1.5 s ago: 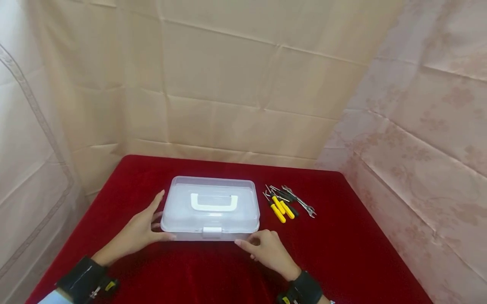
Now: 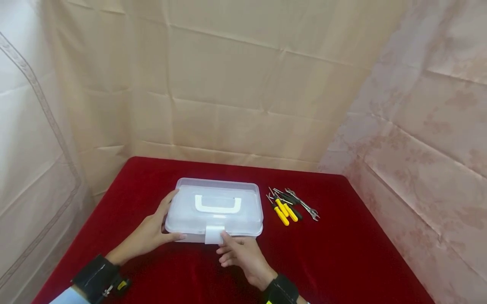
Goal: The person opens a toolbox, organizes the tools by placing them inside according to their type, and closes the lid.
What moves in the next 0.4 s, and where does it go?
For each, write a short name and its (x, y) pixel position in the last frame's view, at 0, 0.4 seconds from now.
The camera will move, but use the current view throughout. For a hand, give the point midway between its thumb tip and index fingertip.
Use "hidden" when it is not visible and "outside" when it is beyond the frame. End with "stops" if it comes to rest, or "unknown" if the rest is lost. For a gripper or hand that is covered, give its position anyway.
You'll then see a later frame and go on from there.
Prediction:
right hand: (221, 240) (217, 250)

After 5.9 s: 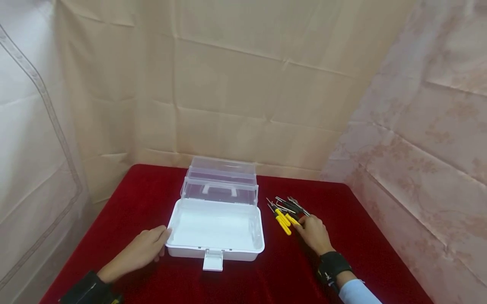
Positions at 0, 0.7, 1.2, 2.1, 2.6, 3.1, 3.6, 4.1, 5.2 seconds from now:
yellow-handled screwdriver: (289, 217) (295, 216) (299, 214) (298, 212) (297, 211) (296, 211) (293, 210) (291, 210) (286, 212)

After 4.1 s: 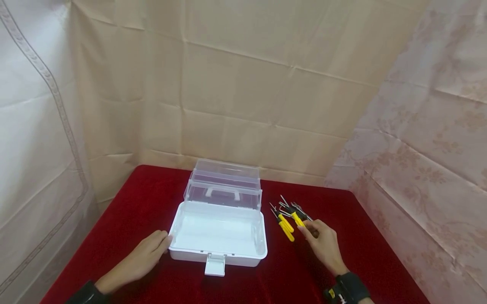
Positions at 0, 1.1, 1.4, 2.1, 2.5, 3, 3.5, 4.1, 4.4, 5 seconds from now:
yellow-handled screwdriver: (294, 215) (289, 217) (288, 217) (285, 219) (282, 219) (278, 220) (276, 223) (271, 225) (266, 228) (260, 231)
right hand: (300, 226) (296, 229) (296, 230) (292, 230) (289, 232) (287, 232) (284, 234) (279, 235) (274, 238) (270, 240)

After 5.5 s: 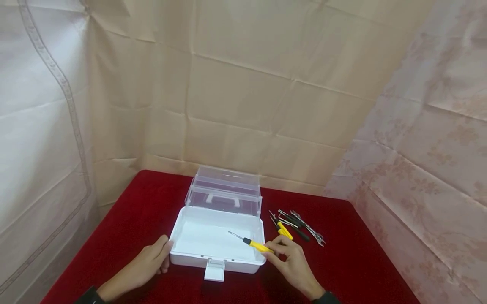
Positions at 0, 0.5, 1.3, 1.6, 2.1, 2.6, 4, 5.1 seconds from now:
yellow-handled screwdriver: (253, 243) (247, 249) (241, 253) (238, 253) (235, 254) (241, 258) (237, 253) (237, 253)
yellow-handled screwdriver: (282, 225) (282, 225) (282, 225) (282, 225) (282, 225) (282, 225) (282, 225) (291, 229)
right hand: (263, 249) (259, 254) (254, 258) (252, 257) (249, 257) (250, 257) (288, 238) (300, 238)

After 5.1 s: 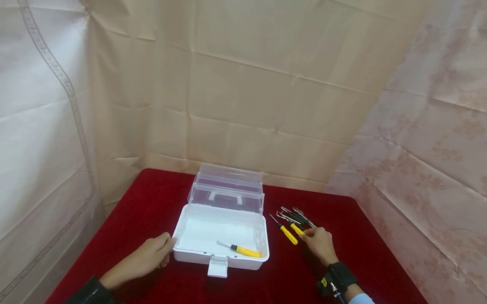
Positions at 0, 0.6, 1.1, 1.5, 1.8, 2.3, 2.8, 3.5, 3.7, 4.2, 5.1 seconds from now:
yellow-handled screwdriver: (294, 226) (298, 223) (297, 221) (297, 220) (296, 219) (293, 220) (288, 219) (283, 220) (281, 221) (278, 223) (266, 227)
right hand: (303, 235) (306, 234) (305, 232) (304, 231) (303, 230) (300, 230) (295, 230) (291, 231) (290, 232) (287, 234) (275, 238)

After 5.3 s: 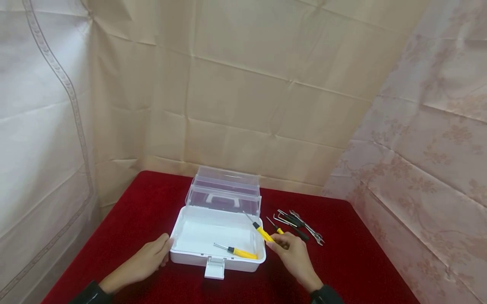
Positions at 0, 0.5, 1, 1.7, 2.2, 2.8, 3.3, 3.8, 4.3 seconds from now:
yellow-handled screwdriver: (260, 230) (254, 232) (248, 234) (242, 239) (236, 247) (236, 255) stops
right hand: (269, 240) (264, 242) (259, 244) (253, 248) (249, 253) (277, 238) (289, 245) (288, 242) (295, 245)

